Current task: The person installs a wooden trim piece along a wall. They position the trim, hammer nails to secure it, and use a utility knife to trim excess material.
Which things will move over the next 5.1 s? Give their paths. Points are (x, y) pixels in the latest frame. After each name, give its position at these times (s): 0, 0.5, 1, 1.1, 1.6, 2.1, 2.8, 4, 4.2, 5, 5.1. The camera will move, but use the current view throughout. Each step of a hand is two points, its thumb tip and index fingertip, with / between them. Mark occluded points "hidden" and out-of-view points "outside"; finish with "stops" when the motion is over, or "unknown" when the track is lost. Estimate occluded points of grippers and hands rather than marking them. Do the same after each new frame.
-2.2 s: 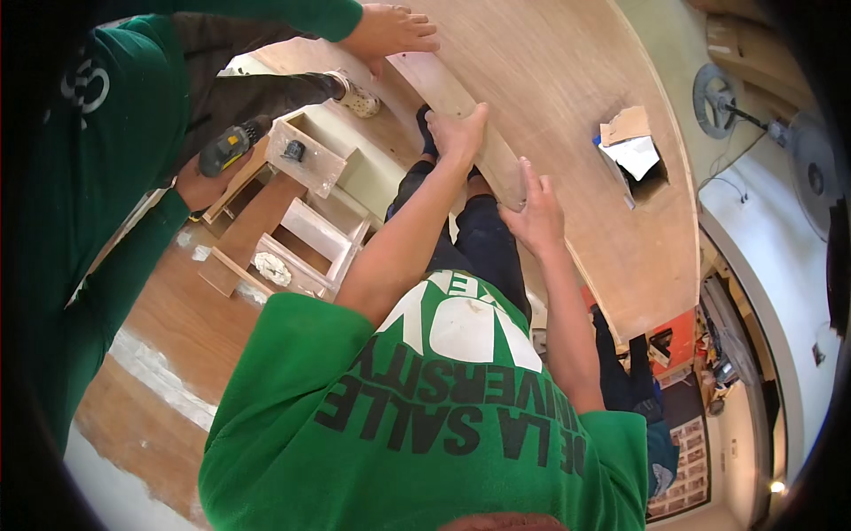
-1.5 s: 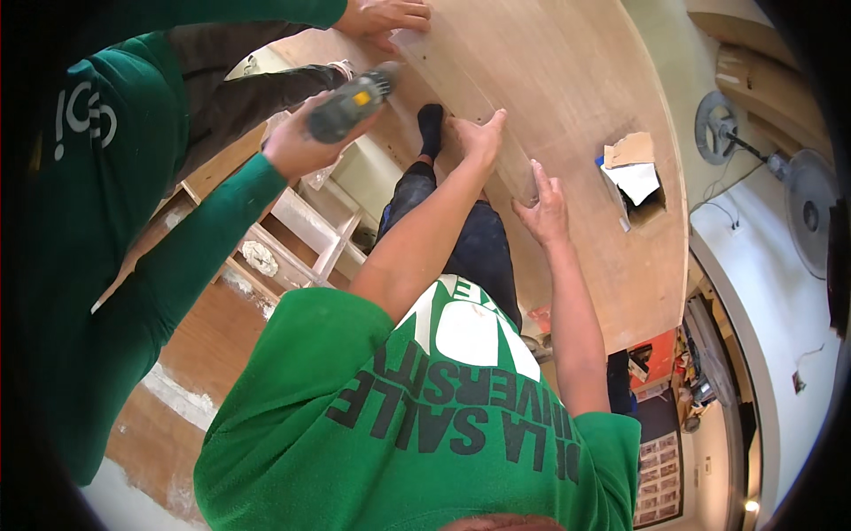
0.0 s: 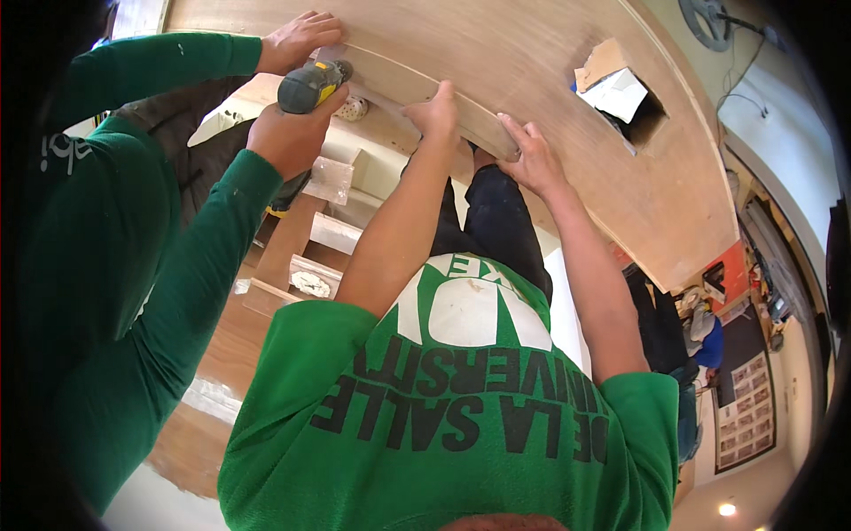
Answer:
plywood trim strip: (419, 93) (419, 93) (418, 93) (418, 93) (418, 93) (417, 92) (417, 93) (420, 89) (421, 87) (446, 167) (471, 169)
left hand: (448, 85)/(409, 104) (443, 86)/(415, 96) (440, 84)/(415, 90) (441, 84)/(416, 89) (441, 79)/(417, 89) (438, 78)/(418, 89) (443, 80)/(415, 92) (445, 77)/(413, 96) (448, 76)/(418, 89) (457, 169)/(442, 158) (449, 154)/(444, 151)
right hand: (504, 163)/(502, 117) (504, 162)/(499, 119) (503, 160)/(508, 123) (502, 157)/(512, 124) (501, 155)/(511, 121) (500, 157)/(511, 122) (500, 155)/(510, 123) (502, 154)/(513, 121) (503, 155)/(513, 120) (500, 258)/(513, 224) (510, 249)/(527, 220)

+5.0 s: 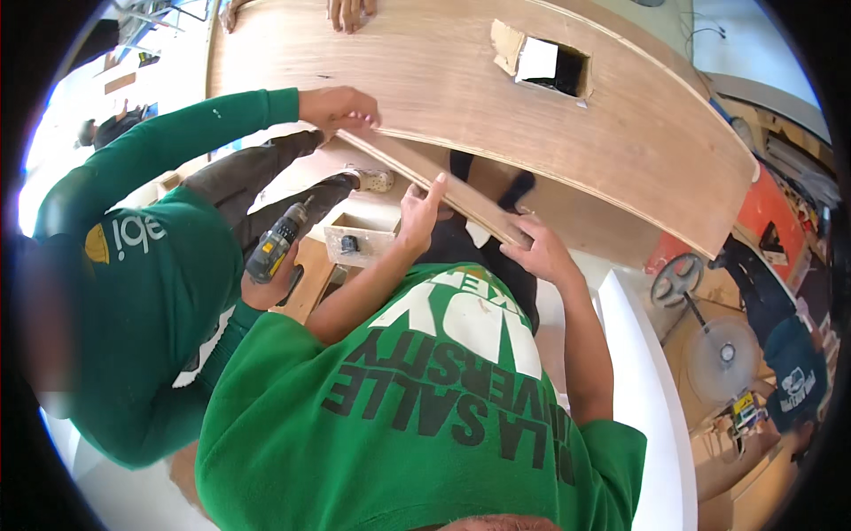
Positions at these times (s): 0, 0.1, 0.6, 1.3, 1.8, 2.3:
plywood trim strip: (436, 181) (457, 176) (540, 179) (612, 186) (695, 248) (770, 292)
left hand: (443, 178)/(437, 179) (436, 169)/(438, 174) (528, 151)/(522, 146) (623, 150)/(604, 138) (701, 218)/(698, 209) (780, 280)/(774, 275)
right hand: (508, 248)/(511, 214) (516, 238)/(520, 204) (597, 262)/(589, 239) (622, 203)/(609, 198) (679, 305)/(685, 279) (740, 332)/(748, 330)

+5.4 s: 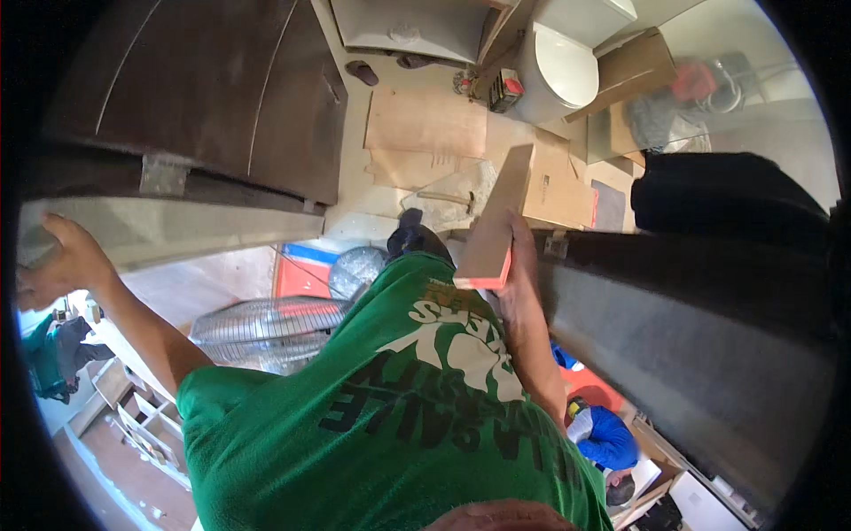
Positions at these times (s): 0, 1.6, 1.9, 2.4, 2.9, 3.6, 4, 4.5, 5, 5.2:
plywood trim strip: (500, 212) (475, 50) (437, 62) (414, 55) (378, 34) (357, 24) (361, 29) (359, 34) (357, 30) (354, 27)
claw hammer with wooden handle: (441, 198) (441, 198) (441, 198) (441, 198) (441, 198) (494, 149) (437, 38) (394, 28) (379, 25) (378, 22)
right hand: (509, 212)/(491, 214) (464, 65)/(473, 68) (486, 124)/(484, 129) (437, 206)/(432, 212) (430, 222)/(428, 230) (484, 172)/(487, 176) (459, 67)/(460, 61) (403, 37)/(408, 38) (381, 30)/(382, 33) (380, 29)/(380, 32)

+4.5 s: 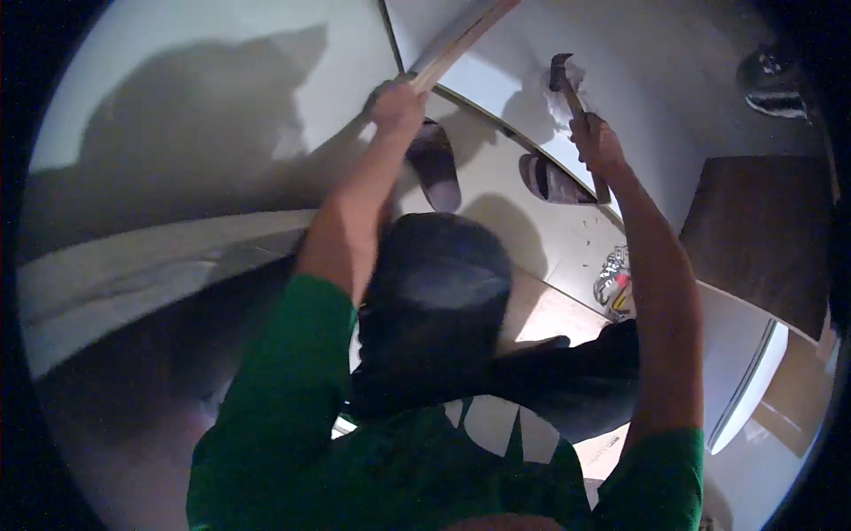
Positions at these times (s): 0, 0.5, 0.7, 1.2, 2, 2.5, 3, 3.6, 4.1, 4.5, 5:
plywood trim strip: (456, 46) (456, 36) (451, 25) (450, 28) (452, 24) (449, 25) (444, 27) (458, 25) (441, 29) (451, 21) (456, 12)
claw hammer with wooden handle: (574, 106) (528, 58) (523, 45) (510, 23) (520, 27) (512, 21) (500, 17) (529, 13) (509, 6) (519, 7) outside
left hand: (426, 96)/(407, 98) (437, 81)/(413, 87) (425, 81)/(398, 88) (423, 75)/(395, 90) (422, 77)/(392, 91) (420, 79)/(390, 90) (417, 81)/(389, 92) (422, 81)/(392, 90) (414, 86)/(386, 96) (411, 89)/(389, 101) (421, 79)/(396, 83)
right hand: (570, 122)/(575, 129) (521, 72)/(518, 75) (516, 60)/(512, 68) (495, 33)/(497, 36) (505, 37)/(505, 36) (494, 30)/(493, 33) (489, 28)/(489, 31) (513, 15)/(510, 16) stops

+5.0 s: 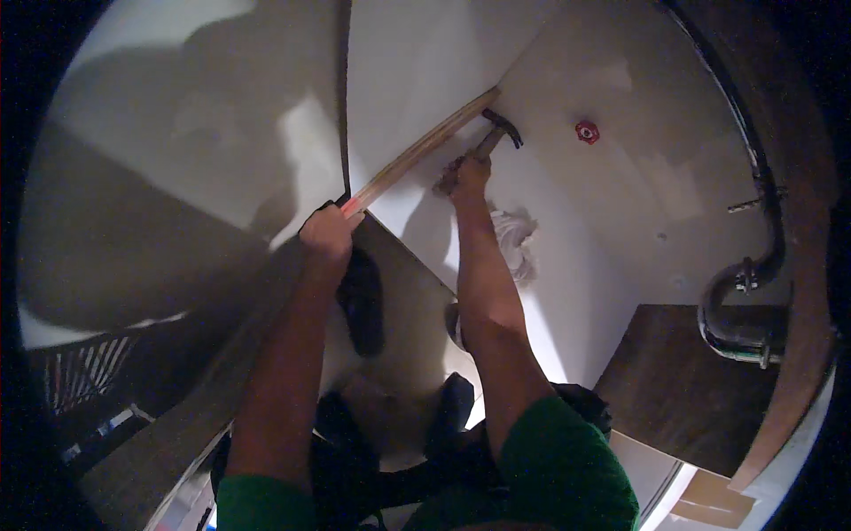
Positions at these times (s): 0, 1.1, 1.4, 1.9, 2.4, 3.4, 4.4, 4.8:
plywood trim strip: (423, 146) (458, 183) (452, 178) (425, 145) (424, 157) (415, 142) (408, 146) (405, 144)
claw hammer with wooden handle: (487, 145) (518, 188) (511, 188) (481, 163) (491, 151) (494, 146) (487, 136) (486, 135)
left hand: (367, 218)/(341, 216) (373, 241)/(365, 252) (367, 233)/(352, 237) (362, 209)/(339, 202) (455, 191)/(463, 178) (438, 162)/(444, 142) (438, 163)/(441, 152) (441, 165)/(441, 156)
right hand: (474, 150)/(472, 149) (503, 187)/(503, 182) (495, 185)/(495, 182) (466, 171)/(466, 170) (481, 157)/(480, 157) (479, 139)/(484, 139) stops

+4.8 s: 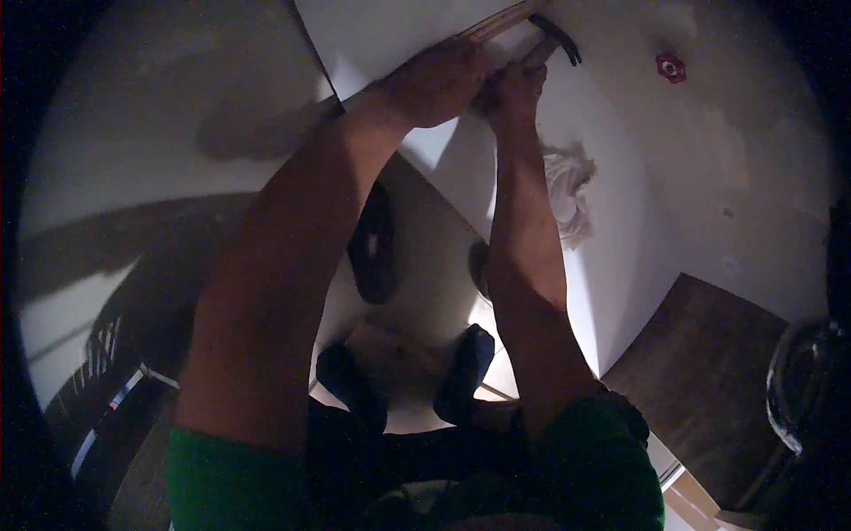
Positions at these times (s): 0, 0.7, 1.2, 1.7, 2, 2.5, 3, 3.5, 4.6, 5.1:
plywood trim strip: (432, 57) (449, 55) (452, 62) (445, 58) (454, 55) (457, 79) (475, 125) (451, 71) (435, 61) (455, 59)
claw hammer with wooden handle: (537, 54) (537, 99) (499, 93) (487, 108) (486, 113) (561, 172) (560, 177) (551, 154) (539, 61) (540, 64)
left hand: (480, 85)/(480, 74) (494, 69)/(490, 60) (495, 91)/(491, 81) (492, 96)/(488, 89) (494, 95)/(493, 85) (463, 113)/(478, 86) (472, 158)/(479, 131) (456, 110)/(470, 85) (478, 70)/(476, 53) (483, 71)/(486, 48)
right hand: (520, 61)/(535, 60) (511, 92)/(534, 91) (468, 109)/(505, 98) (453, 125)/(479, 114) (445, 126)/(488, 117) (535, 179)/(559, 178) (533, 178)/(560, 173) (523, 167)/(548, 160) (520, 66)/(538, 59) (516, 70)/(532, 68)

